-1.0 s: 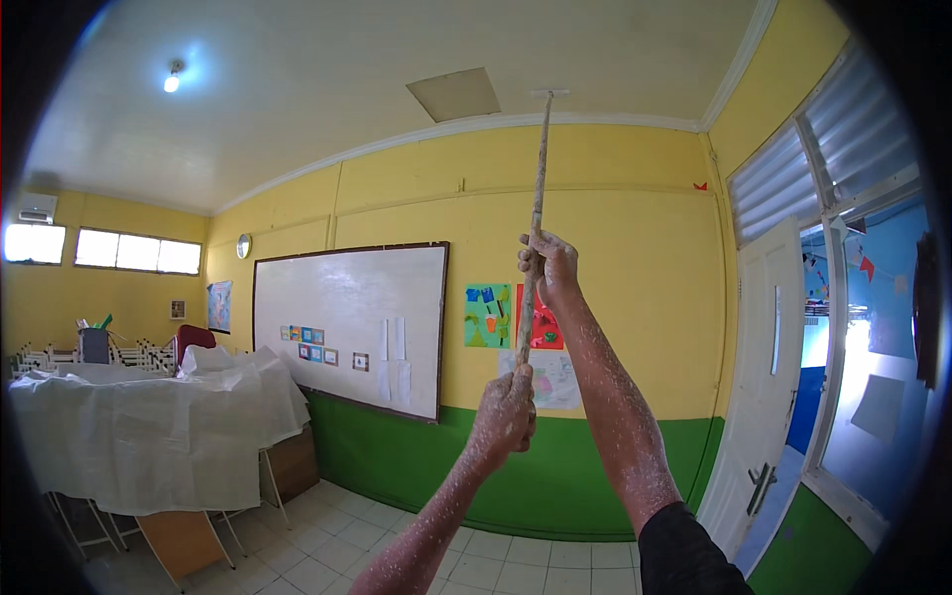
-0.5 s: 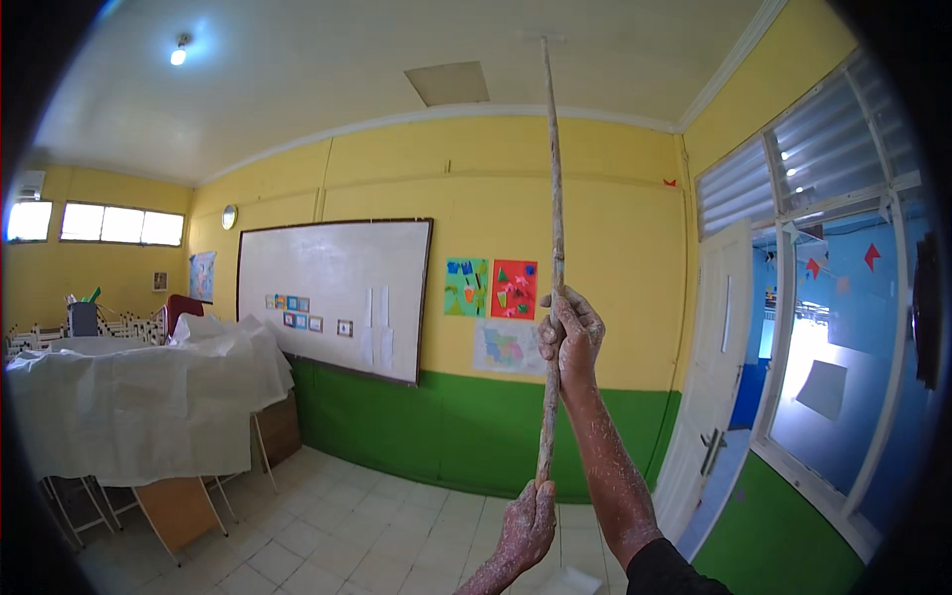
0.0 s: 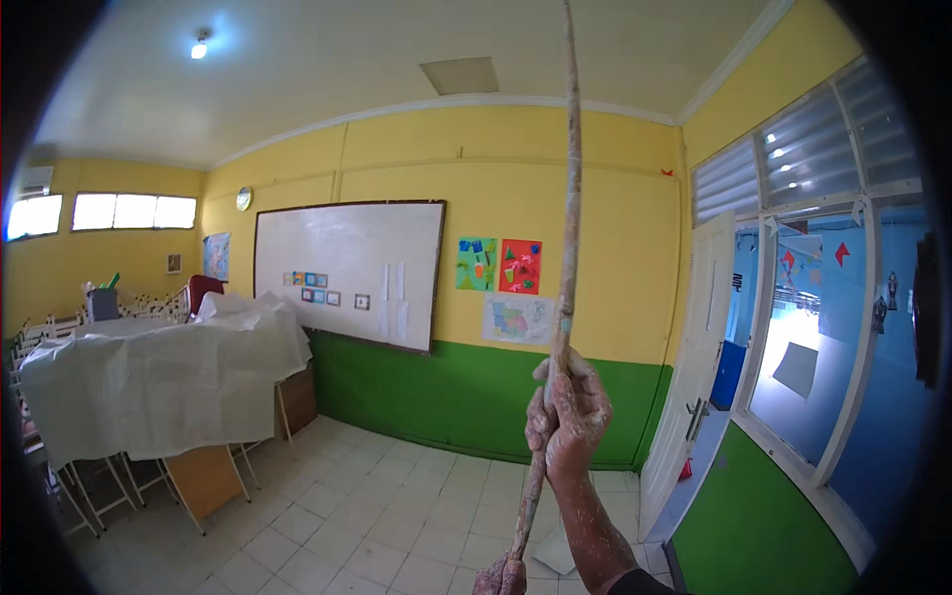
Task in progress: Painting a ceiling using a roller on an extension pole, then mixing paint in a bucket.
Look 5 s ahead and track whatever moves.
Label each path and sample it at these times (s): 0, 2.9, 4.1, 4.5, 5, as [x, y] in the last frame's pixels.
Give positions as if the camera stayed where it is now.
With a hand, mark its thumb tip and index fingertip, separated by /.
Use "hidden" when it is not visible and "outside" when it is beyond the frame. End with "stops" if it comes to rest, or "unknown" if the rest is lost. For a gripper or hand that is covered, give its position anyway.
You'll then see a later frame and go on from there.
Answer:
paint roller on extension pole: [567, 305] [449, 457] outside outside [372, 589]
left hand: [521, 572]/[519, 559] [461, 472]/[459, 487] outside outside outside
right hand: [564, 377]/[559, 356] [422, 594]/[425, 591] outside outside outside

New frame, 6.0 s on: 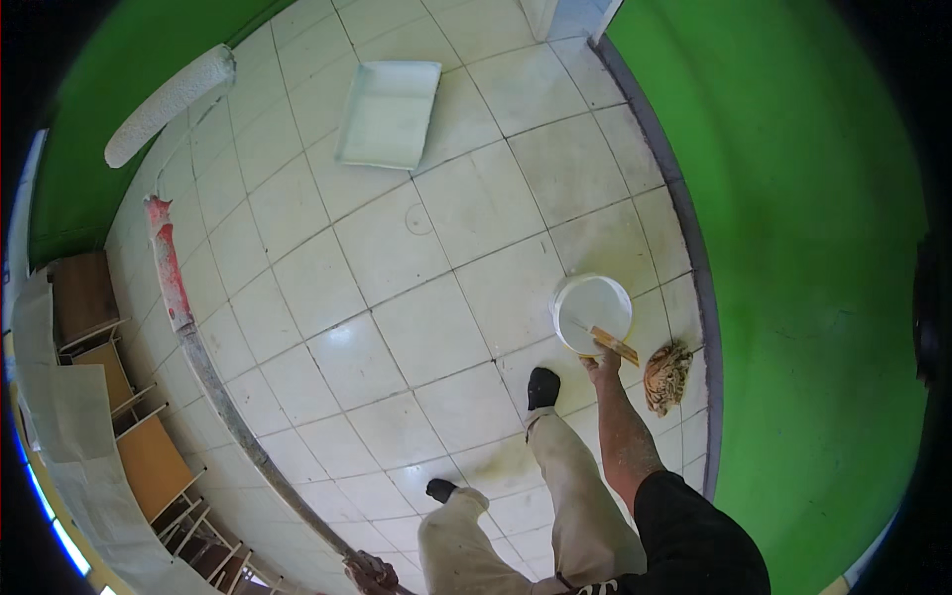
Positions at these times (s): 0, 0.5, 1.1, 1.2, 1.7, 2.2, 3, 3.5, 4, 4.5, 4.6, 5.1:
paint roller on extension pole: [231, 416] [198, 348] [223, 319] [230, 325] [269, 354] [317, 360] [482, 301] [489, 291] [481, 284] [459, 222] [458, 207] [447, 228]
white paint bucket with yellow handle: [591, 314] [617, 240] [643, 162] stops
pale paint tray: [387, 115] [387, 115] [387, 115] [387, 115] [387, 115] [391, 117] [428, 130] stops
left hand: [338, 560]/[361, 566] [307, 523]/[333, 534] [336, 489]/[366, 505] [345, 497]/[376, 512] [382, 478]/[416, 490] [412, 474]/[436, 491] [521, 466]/[535, 491] [534, 448]/[568, 476] [519, 408]/[548, 426] [517, 395]/[523, 398] [520, 377]/[527, 380] [493, 455]/[513, 450]
right hand: [596, 338]/[602, 332] [622, 282]/[634, 276] [663, 212]/[661, 211] [650, 217]/[646, 218] [438, 162]/[454, 158] [432, 152]/[435, 151] [481, 226]/[480, 220] [471, 249]/[479, 257] [459, 220]/[465, 231] [429, 147]/[437, 156] [432, 144]/[439, 152] [440, 180]/[446, 189]

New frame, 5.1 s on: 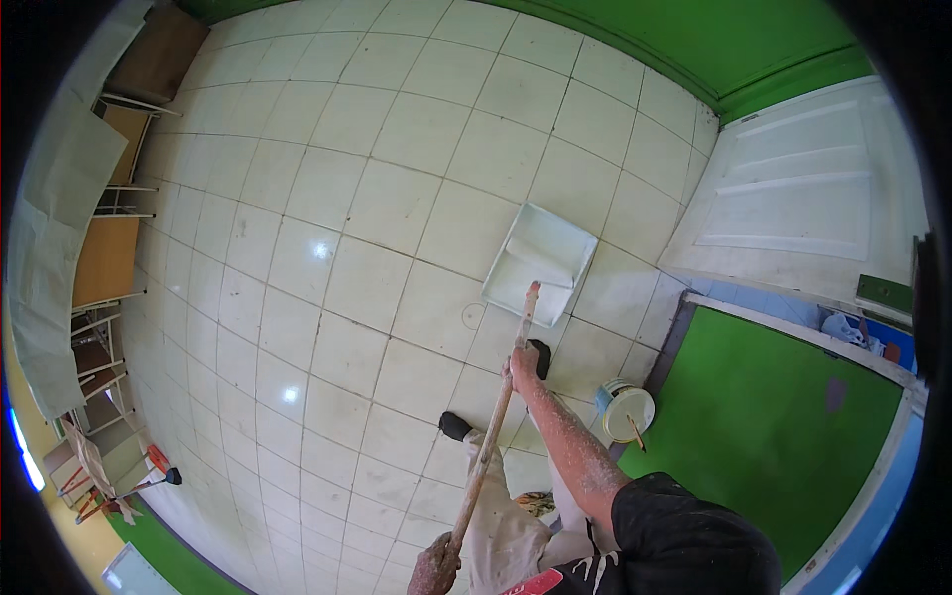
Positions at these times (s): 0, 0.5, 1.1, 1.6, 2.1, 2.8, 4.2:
paint roller on extension pole: [501, 405] [530, 399] [482, 401] [447, 379] [466, 398] [493, 405] [475, 403]
white paint bucket with yellow handle: [626, 411] [626, 411] [626, 411] [624, 409] [629, 377] [616, 284] [558, 354]
flat stirring stick: [635, 431] [635, 431] [635, 431] [635, 431] [638, 392] [643, 295] [577, 372]
left hand: [456, 544]/[459, 542] [462, 536]/[464, 523] [392, 547]/[395, 552] [353, 533]/[354, 545] [384, 542]/[387, 556] [435, 562]/[438, 572] [443, 461]/[431, 461]
right hand: [517, 337]/[515, 346] [552, 329]/[553, 337] [588, 410]/[591, 421] [640, 427]/[630, 424] [640, 388]/[645, 395] [647, 289]/[658, 284] [600, 371]/[612, 362]

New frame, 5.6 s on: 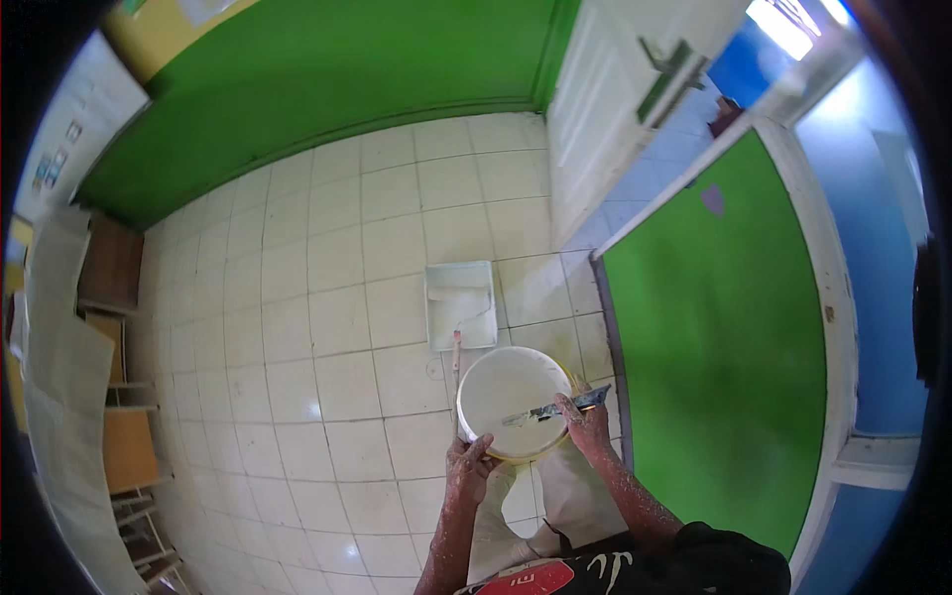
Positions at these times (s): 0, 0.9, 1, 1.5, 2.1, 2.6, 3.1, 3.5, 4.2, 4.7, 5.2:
white paint bucket with yellow handle: [515, 403] [629, 245] [633, 241] [623, 222] [609, 218] [617, 232] [630, 239] [644, 226] [632, 162] [626, 116] [665, 97]
flat stirring stick: [559, 408] [665, 295] [660, 289] [642, 264] [641, 233] [661, 247] [672, 247] stops
white panelled door: [625, 97] [625, 97] [625, 97] [625, 97] [625, 97] [625, 97] [625, 97] [612, 88] outside outside outside
left hand: [481, 435]/[478, 432] [607, 284]/[586, 275] [612, 277]/[591, 269] [595, 252]/[578, 245] [582, 250]/[565, 243] [594, 262]/[580, 258] [607, 252]/[592, 247] [615, 234]/[605, 230] [601, 174]/[592, 174] [602, 114]/[597, 115] [645, 85]/[641, 88]
right hand: [553, 401]/[565, 382] [675, 279]/[673, 265] [670, 271]/[667, 263] [655, 239]/[655, 234] [648, 204]/[645, 203] [671, 219]/[675, 214] [736, 97]/[758, 82] [691, 41]/[730, 40] [582, 65]/[603, 14] [534, 35]/outside [641, 25]/[650, 20]

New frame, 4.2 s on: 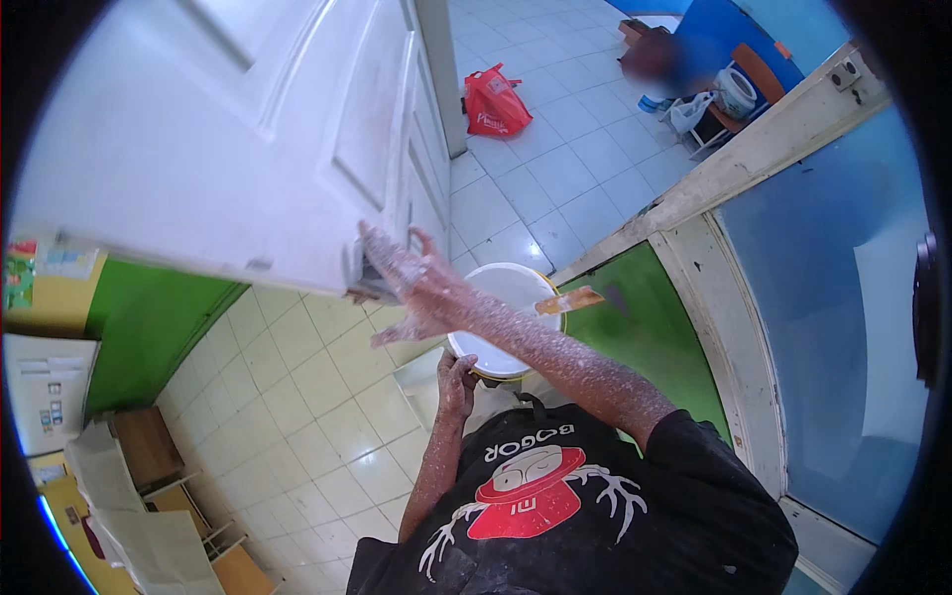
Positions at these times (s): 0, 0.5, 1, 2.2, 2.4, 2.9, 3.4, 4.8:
white paint bucket with yellow handle: [506, 305] [492, 214] [540, 130] [741, 129] [766, 141] [816, 200] [866, 258] [882, 309]
white panelled door: [283, 141] [290, 133] [362, 17] hidden hidden hidden hidden hidden
left hand: [471, 357]/[468, 344] [461, 246]/[459, 238] [506, 140]/[506, 139] [724, 102]/[724, 110] [752, 116]/[751, 119] [809, 176]/[805, 178] [868, 238]/[863, 240] [887, 304]/[886, 300]
right hand: [382, 343]/[370, 233] [327, 326]/[289, 279] [461, 82]/[471, 62] [756, 123]/[756, 128] [776, 141]/[778, 142] [827, 203]/[833, 208] [869, 302]/[871, 307] [881, 341]/[885, 342]

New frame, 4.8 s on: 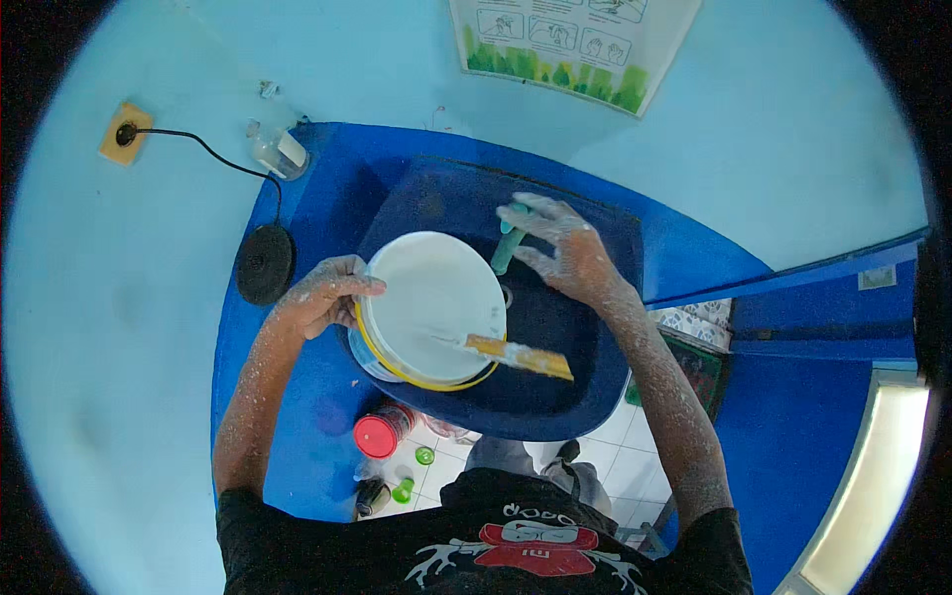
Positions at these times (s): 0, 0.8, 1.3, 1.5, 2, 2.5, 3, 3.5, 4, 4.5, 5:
white paint bucket with yellow handle: [428, 311] [439, 305] [490, 311] [496, 314] [497, 314] [498, 313] [497, 313] [497, 312] [494, 311] [489, 318] [466, 320]
left hand: [378, 279]/[364, 281] [409, 271]/[401, 274] [434, 302]/[442, 296] [437, 306]/[446, 299] [439, 311]/[446, 306] [438, 308]/[448, 302] [438, 308]/[450, 301] [437, 307]/[451, 301] [437, 307]/[449, 300] [434, 308]/[435, 309] [418, 313]/[411, 308]
right hand: [525, 249]/[509, 213] [512, 234]/[502, 222] [506, 233]/[499, 222] [503, 231]/[500, 219] [501, 226]/[504, 216] [501, 225]/[502, 216] [501, 226]/[503, 216] [501, 223]/[502, 215] [500, 245]/[503, 232] [544, 243]/[564, 198] [533, 341]/[545, 340]

